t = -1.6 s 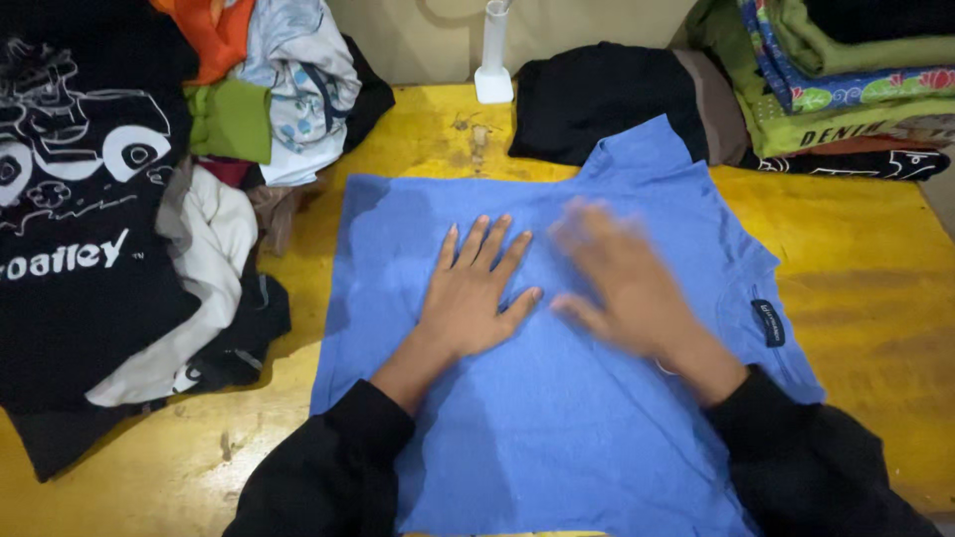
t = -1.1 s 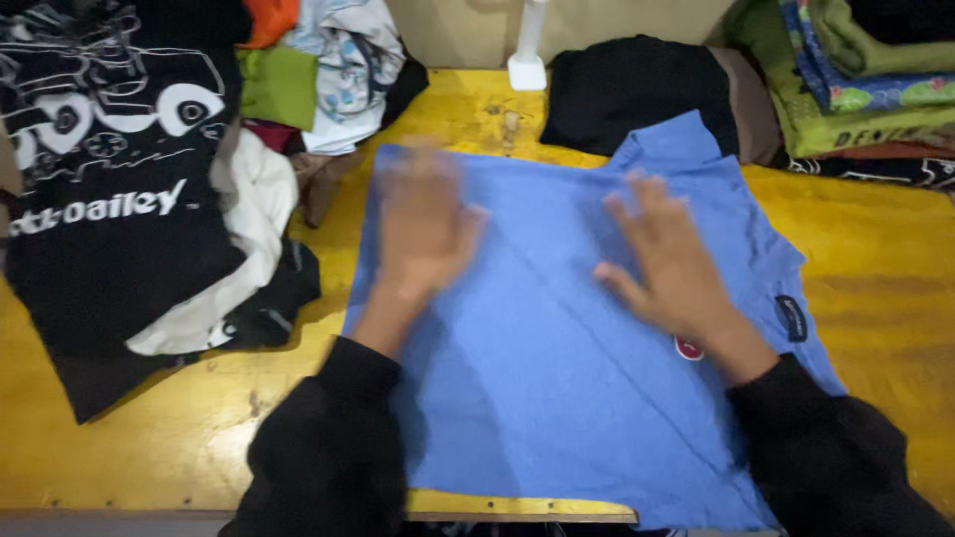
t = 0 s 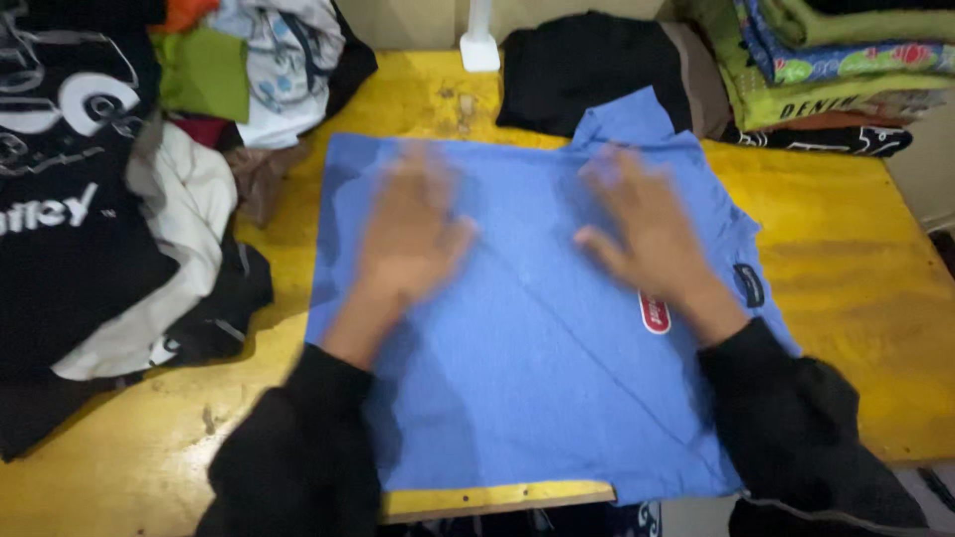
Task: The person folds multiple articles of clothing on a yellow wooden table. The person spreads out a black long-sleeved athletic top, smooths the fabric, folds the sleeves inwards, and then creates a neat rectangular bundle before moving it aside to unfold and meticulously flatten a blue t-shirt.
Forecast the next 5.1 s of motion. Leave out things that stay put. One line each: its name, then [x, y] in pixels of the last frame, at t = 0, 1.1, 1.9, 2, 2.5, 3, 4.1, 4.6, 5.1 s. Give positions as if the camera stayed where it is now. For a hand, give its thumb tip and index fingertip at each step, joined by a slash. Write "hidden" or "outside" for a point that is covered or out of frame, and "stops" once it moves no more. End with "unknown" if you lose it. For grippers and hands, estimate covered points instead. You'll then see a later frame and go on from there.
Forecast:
blue t-shirt with red logo: [537, 316] [559, 338] [664, 7] [661, 124] [542, 298] [541, 312] [540, 349] [535, 311] [540, 303]
left hand: [470, 233]/[447, 177] [409, 219]/[417, 196] outside [227, 135]/[227, 97] [337, 439]/[349, 394] [285, 458]/[311, 415] [321, 512]/[316, 490] [353, 356]/[338, 332] [358, 328]/[347, 314]
right hand: [584, 240]/[594, 174] [658, 230]/[665, 181] [867, 162]/[851, 117] [871, 225]/[842, 186] [709, 448]/[680, 395] [759, 444]/[730, 407] [751, 449]/[754, 456] [666, 337]/[657, 299] [693, 234]/[698, 222]

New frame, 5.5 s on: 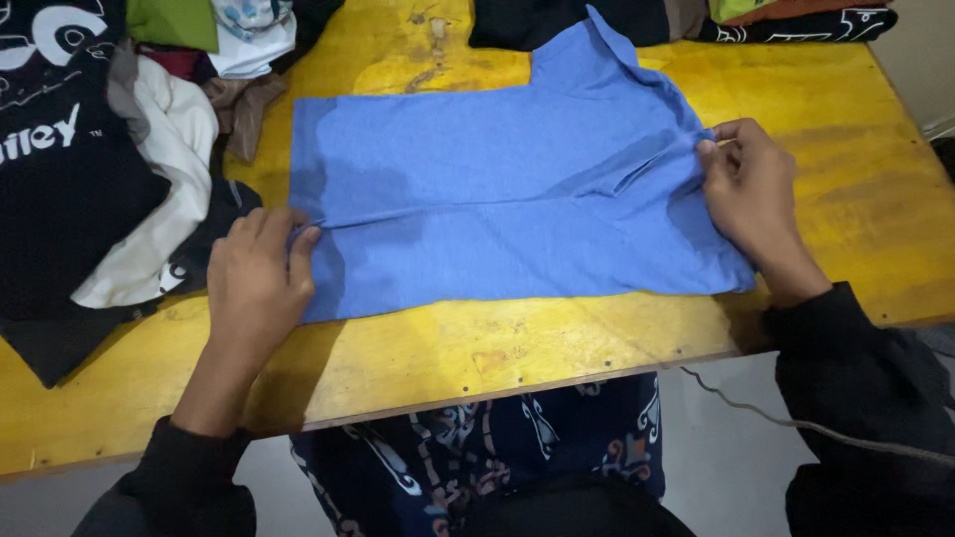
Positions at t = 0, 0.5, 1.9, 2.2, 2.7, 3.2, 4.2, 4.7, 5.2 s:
blue t-shirt with red logo: [515, 194] [513, 193] [523, 259] [513, 249] [512, 236] [513, 242] [514, 246] [559, 185] [567, 170]
left hand: [315, 233]/[307, 225] [370, 273]/[348, 219] [403, 163]/[394, 120] [390, 154]/[387, 124] [328, 148]/[323, 126] [295, 163]/[289, 140] [408, 285]/[406, 228] [438, 203]/[430, 155] [378, 190]/[338, 191]
right hand: [700, 146]/[714, 141] [644, 243]/[661, 188] [611, 123]/[600, 97] [615, 112]/[623, 101] [633, 107]/[643, 71] [687, 154]/[695, 112] [652, 232]/[658, 169] [651, 167]/[660, 104] [795, 83]/[784, 85]

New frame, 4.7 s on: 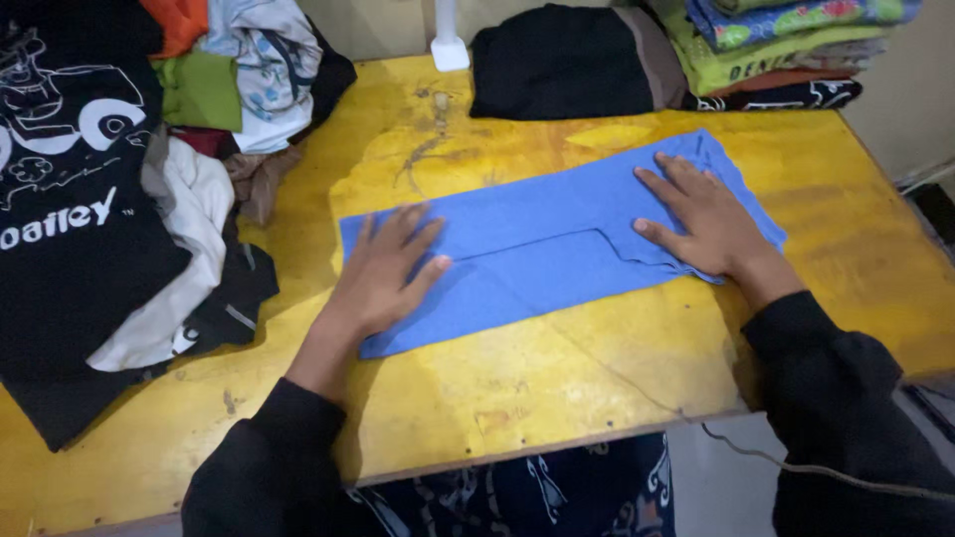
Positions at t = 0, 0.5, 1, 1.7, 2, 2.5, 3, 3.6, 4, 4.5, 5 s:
blue t-shirt with red logo: [555, 246] [562, 232] [571, 235] [631, 211] [633, 213] [547, 234] [509, 226] [506, 223] [511, 225] [501, 220] [500, 221]
left hand: [441, 266]/[433, 220] [383, 253]/[345, 254] [403, 239]/[377, 228] [580, 181]/[558, 152] [561, 244]/[555, 208] [456, 281]/[461, 217] [482, 273]/[480, 245] [475, 215]/[468, 193] [499, 241]/[476, 183] [489, 299]/[472, 262] [475, 276]/[469, 265]
right hand: [641, 228]/[646, 171] [767, 154]/[758, 154] [799, 153]/[777, 156] [807, 144]/[768, 165] [808, 144]/[766, 166] [813, 144]/[769, 167] [798, 146]/[762, 173] [794, 150]/[759, 176] [770, 151]/[758, 162] [487, 146]/[485, 133] [481, 157]/[488, 150]

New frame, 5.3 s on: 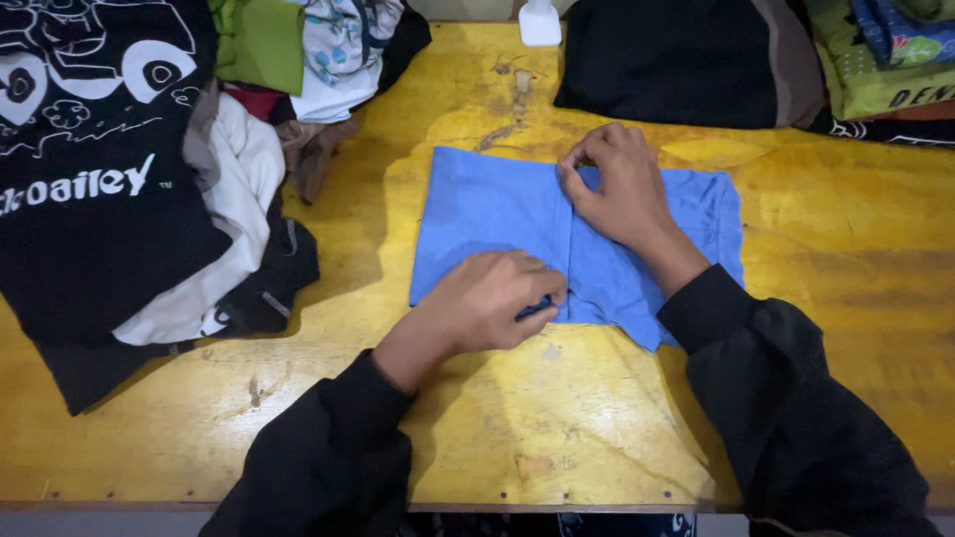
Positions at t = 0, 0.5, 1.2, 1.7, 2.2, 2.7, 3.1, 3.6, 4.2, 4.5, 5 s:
blue t-shirt with red logo: [576, 242] [577, 250] [577, 250] [577, 250] [579, 247] [578, 252] [515, 247] [591, 249] [585, 252] [591, 249] [599, 241]
left hand: [555, 312]/[555, 295] [525, 267]/[514, 192] [524, 270]/[511, 193] [483, 221]/[459, 175] [457, 204]/[428, 194] [470, 204]/[428, 180] [418, 190]/[408, 161] [687, 250]/[651, 165] [543, 350]/[590, 286] [563, 321]/[583, 301] [581, 291]/[598, 266]
right hand: [565, 170]/[575, 165] [520, 228]/[525, 156] [551, 311]/[555, 199] [556, 327]/[561, 222] [553, 321]/[557, 220] [562, 310]/[561, 222] [759, 190]/[764, 137] [712, 197]/[716, 166] [638, 220]/[640, 168] [647, 226]/[649, 180] [652, 229]/[655, 185]

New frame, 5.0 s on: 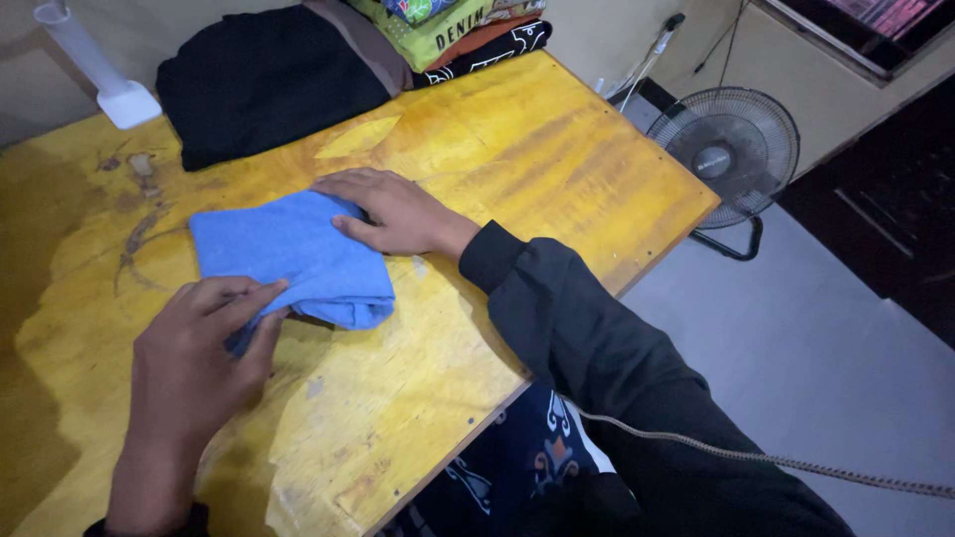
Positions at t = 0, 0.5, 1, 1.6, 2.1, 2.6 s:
blue t-shirt with red logo: [295, 261] [302, 276] [345, 269] [396, 268] [440, 267] [428, 282]
left hand: [287, 320]/[287, 289] [322, 356]/[310, 333] [372, 373]/[346, 326] [423, 351]/[426, 320] [319, 252]/[337, 248] [376, 289]/[323, 231]
right hand: [339, 225]/[318, 186] [340, 226]/[322, 189] [390, 226]/[383, 190] [448, 219]/[442, 173] [455, 177]/[459, 139] [466, 261]/[474, 221]

